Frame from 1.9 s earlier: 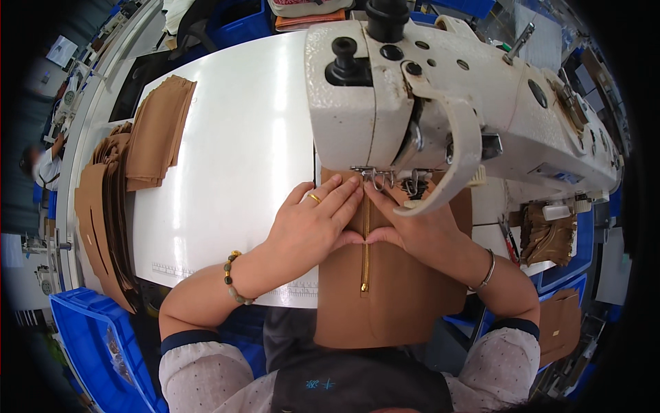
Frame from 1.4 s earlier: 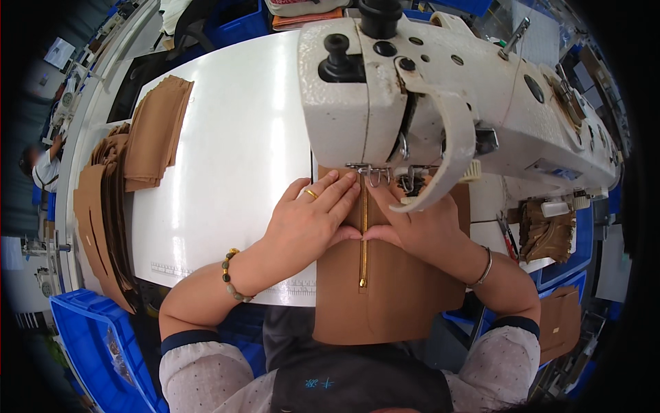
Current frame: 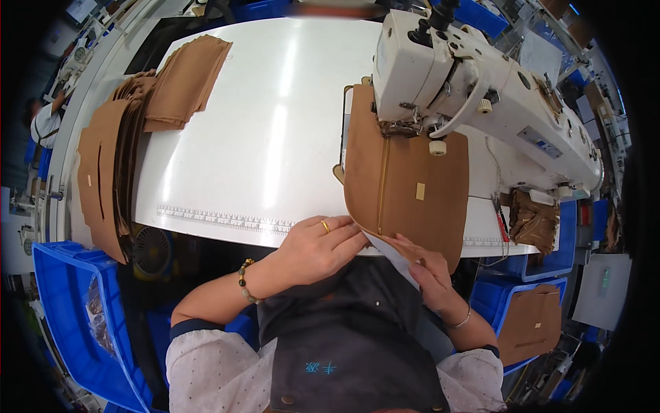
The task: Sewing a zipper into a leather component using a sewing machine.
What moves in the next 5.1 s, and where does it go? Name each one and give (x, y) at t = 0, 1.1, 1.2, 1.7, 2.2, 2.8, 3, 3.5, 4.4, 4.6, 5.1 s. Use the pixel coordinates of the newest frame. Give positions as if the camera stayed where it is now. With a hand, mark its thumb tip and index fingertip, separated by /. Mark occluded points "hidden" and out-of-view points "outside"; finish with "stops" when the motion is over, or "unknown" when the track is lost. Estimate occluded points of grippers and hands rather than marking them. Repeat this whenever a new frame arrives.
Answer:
brown leather panel with gold zipper: (404, 181) (425, 188) (424, 190) (424, 187) (420, 192) (399, 202) (401, 202) (404, 193) (404, 181) (403, 175) (401, 169)
left hand: (356, 244)/(365, 232) (370, 249)/(370, 241) (372, 250)/(370, 242) (373, 254)/(372, 242) (363, 261)/(369, 240) (340, 277)/(359, 255) (321, 258)/(337, 246) (360, 248)/(363, 189) (368, 243)/(374, 184) (369, 229)/(374, 169) (371, 201)/(375, 143)
right hand: (411, 266)/(389, 242) (431, 244)/(428, 224) (419, 242)/(418, 221) (443, 209)/(443, 190) (477, 187)/(478, 172) (372, 269)/(371, 240) (371, 270)/(372, 241) (376, 255)/(381, 218) (377, 240)/(387, 185) (379, 226)/(388, 172) (380, 198)/(390, 163)

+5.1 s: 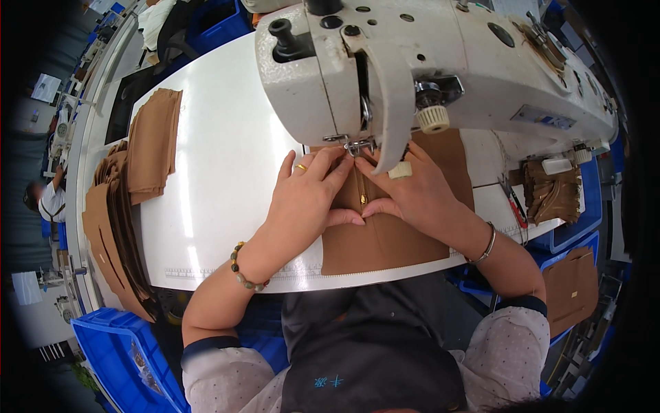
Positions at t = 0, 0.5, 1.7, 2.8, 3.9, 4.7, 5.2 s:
brown leather panel with gold zipper: (384, 178) (384, 172) (369, 173) (371, 173) (369, 171) (378, 169) (377, 163)
left hand: (358, 222)/(346, 158) (358, 241)/(352, 192) (355, 200)/(347, 162) (359, 211)/(352, 171) (357, 194)/(349, 160) (366, 197)/(351, 158) (365, 195)/(355, 159)
right hand: (367, 216)/(371, 173) (378, 236)/(371, 195) (371, 200)/(376, 163) (381, 192)/(378, 165) (375, 184)/(391, 172) unknown

